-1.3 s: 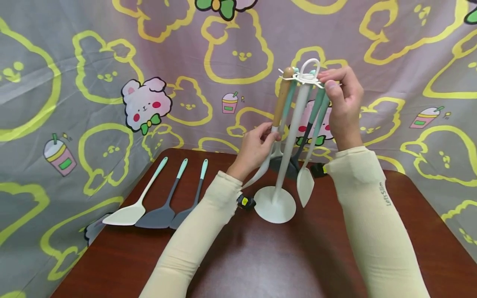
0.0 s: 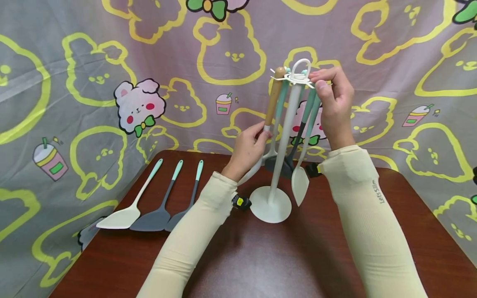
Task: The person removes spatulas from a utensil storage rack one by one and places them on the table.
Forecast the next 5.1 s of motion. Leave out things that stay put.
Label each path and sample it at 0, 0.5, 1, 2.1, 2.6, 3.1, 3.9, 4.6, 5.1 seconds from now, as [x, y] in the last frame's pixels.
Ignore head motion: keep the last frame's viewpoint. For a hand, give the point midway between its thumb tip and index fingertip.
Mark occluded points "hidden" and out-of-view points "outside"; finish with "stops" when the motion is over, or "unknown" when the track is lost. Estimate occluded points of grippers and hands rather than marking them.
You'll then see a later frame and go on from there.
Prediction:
white spatula with wooden handle: [267, 129] [266, 129] [262, 128] [259, 128] [258, 131] [252, 135] [235, 141] [229, 159] [228, 168]
left hand: [270, 129] [269, 128] [266, 128] [264, 126] [263, 130] [257, 130] [238, 133] [233, 152] [231, 161]

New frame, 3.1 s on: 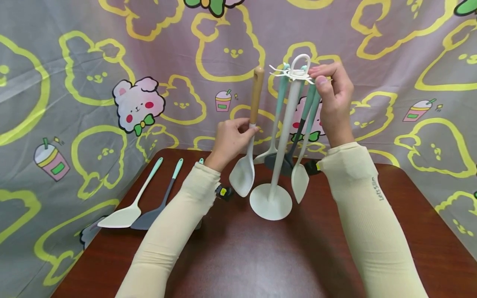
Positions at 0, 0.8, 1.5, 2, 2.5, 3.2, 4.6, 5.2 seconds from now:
white spatula with wooden handle: [252, 132] [239, 138] [233, 156] [230, 165] [232, 172] [230, 179] [226, 188] [223, 191]
left hand: [257, 127] [238, 130] [233, 150] [231, 158] [231, 166] [230, 172] [229, 181] [228, 183]

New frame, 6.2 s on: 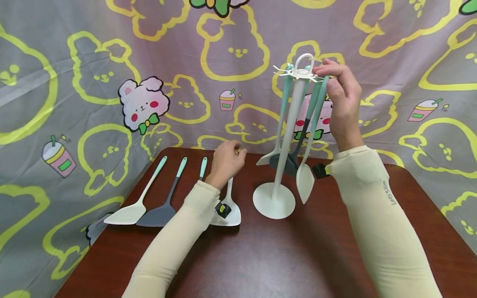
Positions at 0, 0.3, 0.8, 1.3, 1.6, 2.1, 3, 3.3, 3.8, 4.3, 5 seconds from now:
left hand: [244, 148] [250, 137] [271, 97] [295, 80] [300, 83] [301, 76] [300, 75] stops
right hand: [324, 78] [335, 76] [341, 89] [349, 95] [351, 99] [347, 107] [334, 112] [333, 113] [332, 116] [323, 118] [310, 130]

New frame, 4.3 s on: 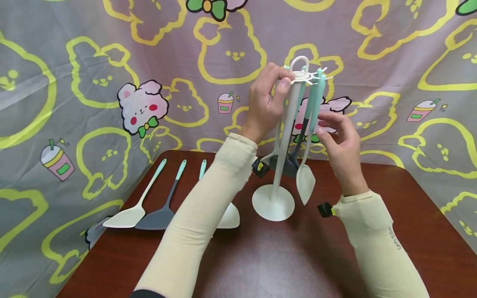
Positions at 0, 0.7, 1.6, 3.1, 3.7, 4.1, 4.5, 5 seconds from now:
cream spatula with mint handle: [311, 137] [311, 135] [310, 136] [312, 134] [313, 132] [314, 133] [316, 132] [322, 132]
right hand: [319, 121] [307, 132] [304, 142] [306, 136] [308, 133] [308, 134] [310, 134] [317, 133]

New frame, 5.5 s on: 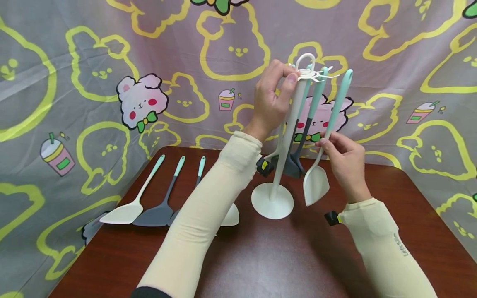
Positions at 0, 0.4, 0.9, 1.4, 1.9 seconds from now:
cream spatula with mint handle: [327, 136] [329, 139] [330, 143] [335, 148] [356, 150]
right hand: [321, 137] [323, 141] [325, 142] [330, 147] [353, 149]

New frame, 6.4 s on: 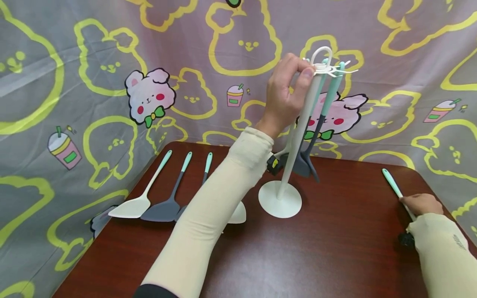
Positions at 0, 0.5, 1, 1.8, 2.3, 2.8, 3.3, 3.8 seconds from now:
left hand: [311, 73] [311, 72] [310, 71] [314, 74] [313, 70] [309, 68] [298, 64] [311, 59]

